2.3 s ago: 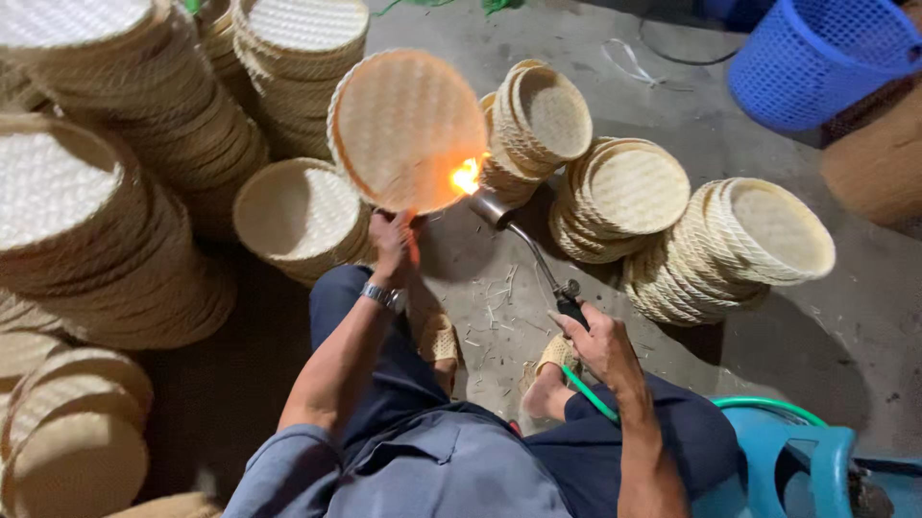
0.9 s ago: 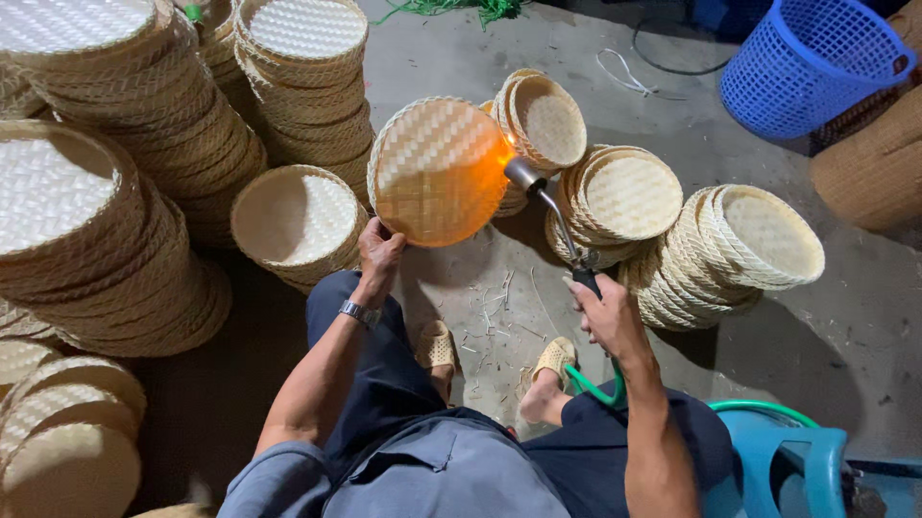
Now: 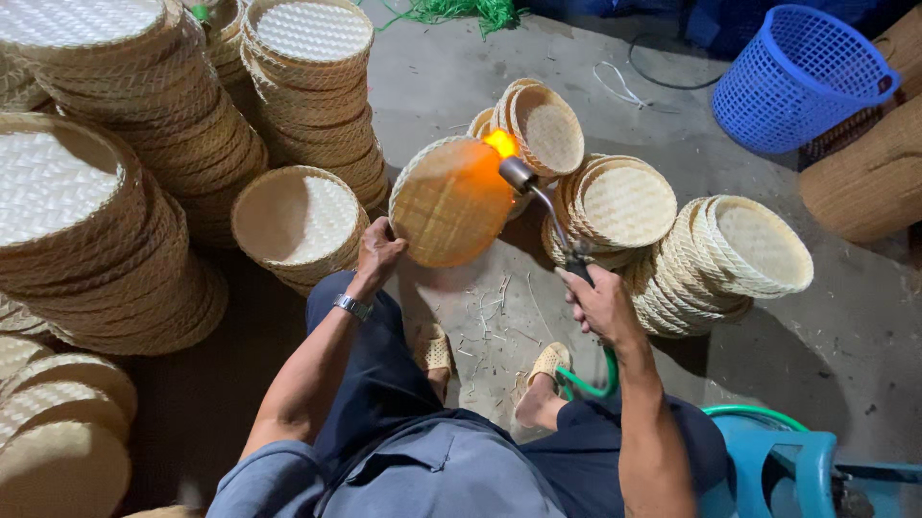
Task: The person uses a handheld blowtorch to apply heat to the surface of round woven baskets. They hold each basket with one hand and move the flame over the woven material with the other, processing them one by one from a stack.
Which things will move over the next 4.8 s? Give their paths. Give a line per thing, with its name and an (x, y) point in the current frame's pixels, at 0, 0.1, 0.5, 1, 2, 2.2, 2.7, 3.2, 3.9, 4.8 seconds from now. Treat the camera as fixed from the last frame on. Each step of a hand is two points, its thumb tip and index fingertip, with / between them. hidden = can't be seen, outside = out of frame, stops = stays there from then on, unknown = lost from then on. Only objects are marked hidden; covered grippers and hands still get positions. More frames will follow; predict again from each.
gas blowtorch with green hose: (553, 216) (529, 212) (528, 230) (575, 234) (596, 234) (604, 243) (505, 297) (511, 287) (525, 278) (550, 266)
round woven basket: (451, 201) (456, 206) (460, 206) (462, 203) (508, 309) (501, 276) (434, 190) (416, 180) (411, 182) (437, 187)
left hand: (401, 240)/(399, 233) (406, 241)/(404, 233) (414, 244)/(412, 238) (423, 255)/(423, 250) (454, 274)/(458, 272) (440, 264)/(446, 262) (397, 232)/(397, 231) (384, 231)/(383, 234) (381, 234)/(378, 236) (385, 218)/(387, 210)
right hand: (562, 274)/(565, 287) (548, 273)/(555, 289) (538, 295)/(543, 305) (560, 303)/(566, 318) (575, 313)/(589, 316) (599, 306)/(600, 325) (532, 353)/(540, 355) (539, 342)/(549, 343) (545, 336)/(551, 334) (565, 315)/(573, 333)

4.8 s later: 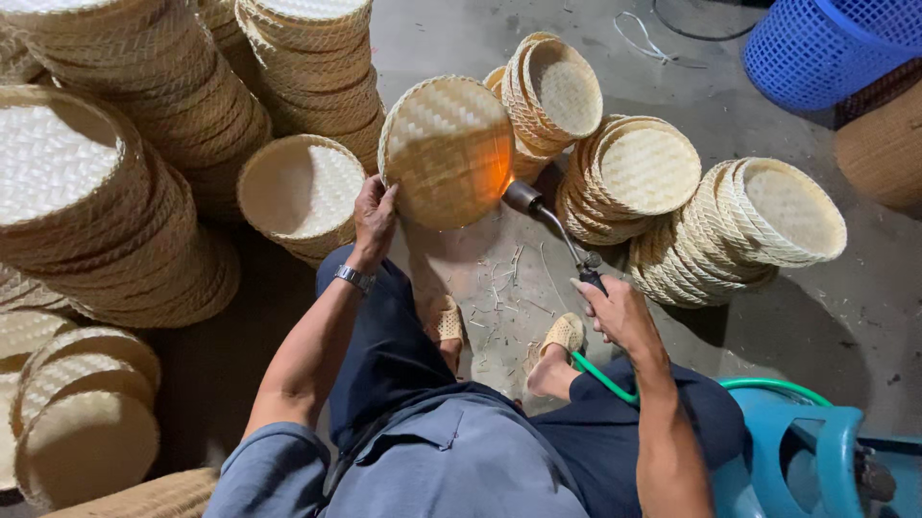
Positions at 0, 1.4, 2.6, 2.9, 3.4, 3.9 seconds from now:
gas blowtorch with green hose: (563, 235) (573, 243) (541, 239) (544, 247) (581, 230) (528, 235)
round woven basket: (447, 152) (484, 218) (485, 199) (479, 195) (463, 183) (474, 165)
left hand: (393, 185)/(395, 178) (463, 235)/(458, 205) (434, 188)/(445, 188) (431, 188)/(443, 186) (390, 177)/(401, 179) (417, 180)/(430, 179)
right hand: (578, 284)/(586, 303) (584, 302)/(584, 317) (556, 299)/(560, 318) (565, 303)/(565, 318) (600, 291)/(603, 317) (555, 295)/(559, 309)

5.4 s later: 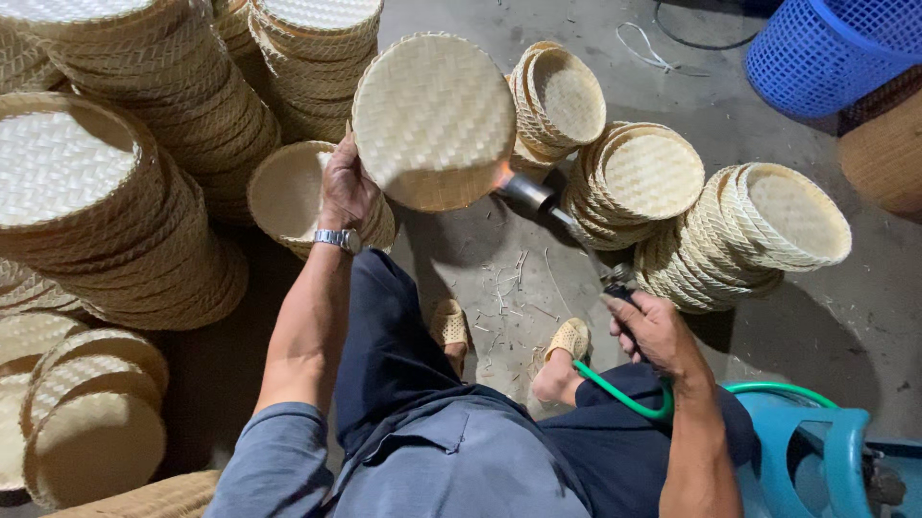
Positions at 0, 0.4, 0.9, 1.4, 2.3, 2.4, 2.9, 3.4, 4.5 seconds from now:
gas blowtorch with green hose: (583, 242) (602, 232) (618, 226) (589, 258) (551, 261) (562, 261) (572, 239) (535, 229) (544, 249)
round woven basket: (434, 122) (450, 135) (461, 167) (465, 140) (459, 168) (460, 171) (448, 181) (425, 182) (432, 149)
left hand: (354, 132)/(371, 118) (364, 126)/(381, 119) (390, 129)/(403, 130) (390, 123)/(403, 126) (429, 140)/(439, 132) (428, 141)/(439, 134) (433, 146)/(446, 144) (396, 131)/(433, 138) (416, 148)/(420, 137)
right hand: (610, 301)/(615, 325) (625, 294)/(628, 322) (643, 283)/(642, 312) (613, 306)/(614, 330) (591, 314)/(597, 335) (589, 305)/(599, 327) (591, 293)/(595, 313) (572, 290)/(571, 301) (578, 299)/(582, 318)

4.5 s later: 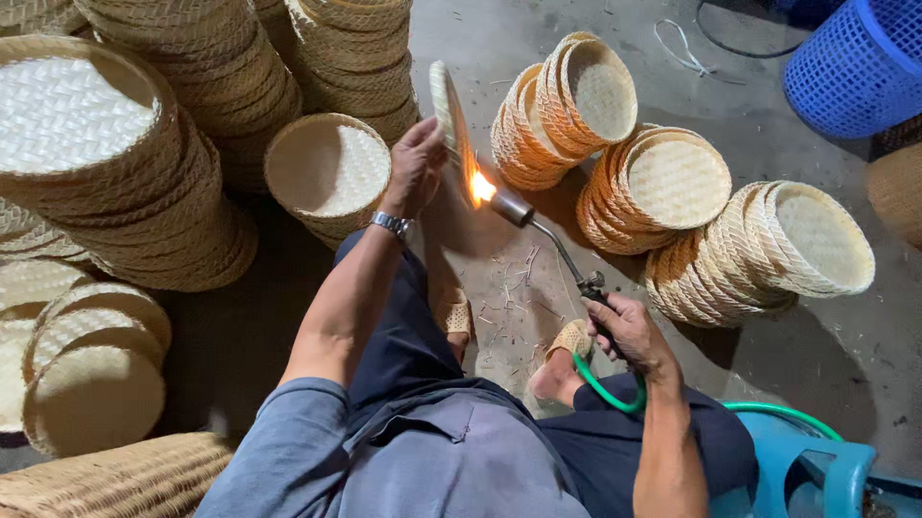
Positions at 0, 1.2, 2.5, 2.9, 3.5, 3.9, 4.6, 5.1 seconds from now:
gas blowtorch with green hose: (560, 249) (632, 236) (659, 217) (743, 176) (799, 199) (883, 227) (901, 240) (897, 242)
round woven basket: (454, 132) (327, 165) (339, 166) (324, 161) stops
round woven basket: (820, 236) (820, 236) (820, 236) (820, 236) (820, 236) (820, 236) (806, 226) (790, 232)
small stack of woven baskets: (794, 246) (794, 246) (794, 246) (794, 246) (794, 246) (794, 246) (785, 237) (772, 240)
left hand: (438, 130)/(442, 118) (355, 217)/(355, 215) (293, 196)/(306, 213) (307, 190)/(260, 180) (581, 267)/(574, 256) (699, 262)/(680, 252) (758, 256)/(752, 258) (721, 242)/(726, 243)
right hand: (591, 303)/(592, 323) (639, 306)/(633, 329) (656, 293)/(648, 312) (692, 257)/(698, 261) (725, 257)/(729, 265) (777, 272)/(771, 285) (784, 280)/(777, 291) (787, 279)/(781, 290)

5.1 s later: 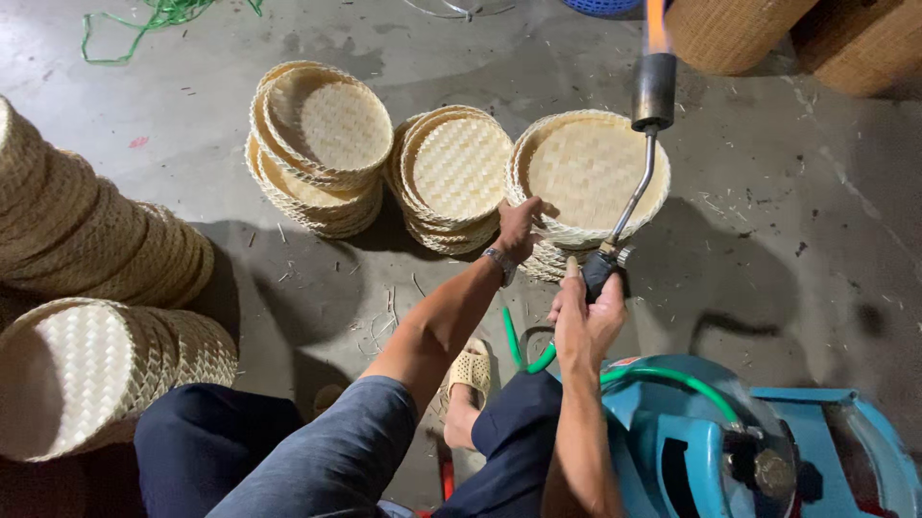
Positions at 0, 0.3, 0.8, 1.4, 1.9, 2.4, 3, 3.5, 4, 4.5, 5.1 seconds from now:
gas blowtorch with green hose: (645, 180) (650, 175) (615, 167) (588, 166) (586, 170) (588, 173) (400, 290) (366, 329) (365, 314) (380, 295) (329, 276)
round woven basket: (592, 173) (559, 170) (461, 132) (456, 148) (461, 165) (404, 230) (213, 225) (163, 247) (185, 252) (215, 259) (246, 267)
small stack of woven baskets: (585, 184) (555, 180) (458, 146) (450, 161) (462, 160) (451, 181) stops
left hand: (542, 209)/(550, 206) (494, 208)/(489, 199) (419, 175)/(421, 174) (418, 187)/(393, 175) (412, 154)/(395, 138) (372, 283)/(373, 275) (222, 297)/(226, 298) (182, 330)/(183, 324) (194, 341)/(173, 320) (197, 344)/(177, 319) (208, 337)/(192, 313)
right hand: (571, 266)/(573, 278) (573, 263)/(575, 278) (548, 261)/(553, 275) (535, 259)/(540, 271) (537, 260)/(542, 272) (544, 261)/(546, 276) (456, 365)/(464, 366) (416, 392)/(441, 391) (419, 385)/(440, 391) (424, 364)/(447, 377) (392, 356)/(412, 366)

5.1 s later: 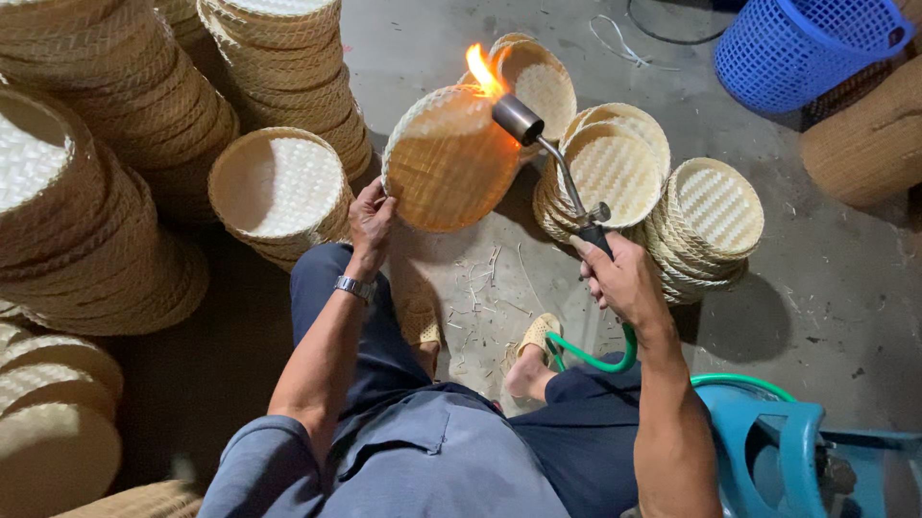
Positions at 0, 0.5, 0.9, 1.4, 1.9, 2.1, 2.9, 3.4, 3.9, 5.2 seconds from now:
gas blowtorch with green hose: (563, 170) (569, 185) (556, 172) (551, 180) (559, 245) (562, 222) (643, 174) (612, 188) (523, 247) (526, 262)
round woven basket: (452, 158) (475, 164) (489, 162) (454, 168) (451, 150) (452, 147) (529, 235) (524, 287) (495, 220) (434, 145)
left hand: (393, 198)/(393, 175) (420, 199)/(418, 178) (434, 196)/(431, 176) (398, 174)/(403, 153) (393, 183)/(396, 174) (412, 195)/(411, 198) (476, 285)/(475, 269) (483, 237)/(494, 223) (445, 230)/(444, 224) (399, 196)/(394, 192)
right hand: (580, 244)/(581, 262) (573, 250)/(579, 266) (561, 248)/(563, 264) (576, 252)/(588, 269) (578, 306)/(583, 323) (572, 292)/(575, 312) (590, 258)/(604, 262) (598, 276)/(611, 267) (547, 306)/(553, 298) (547, 318)/(557, 319)

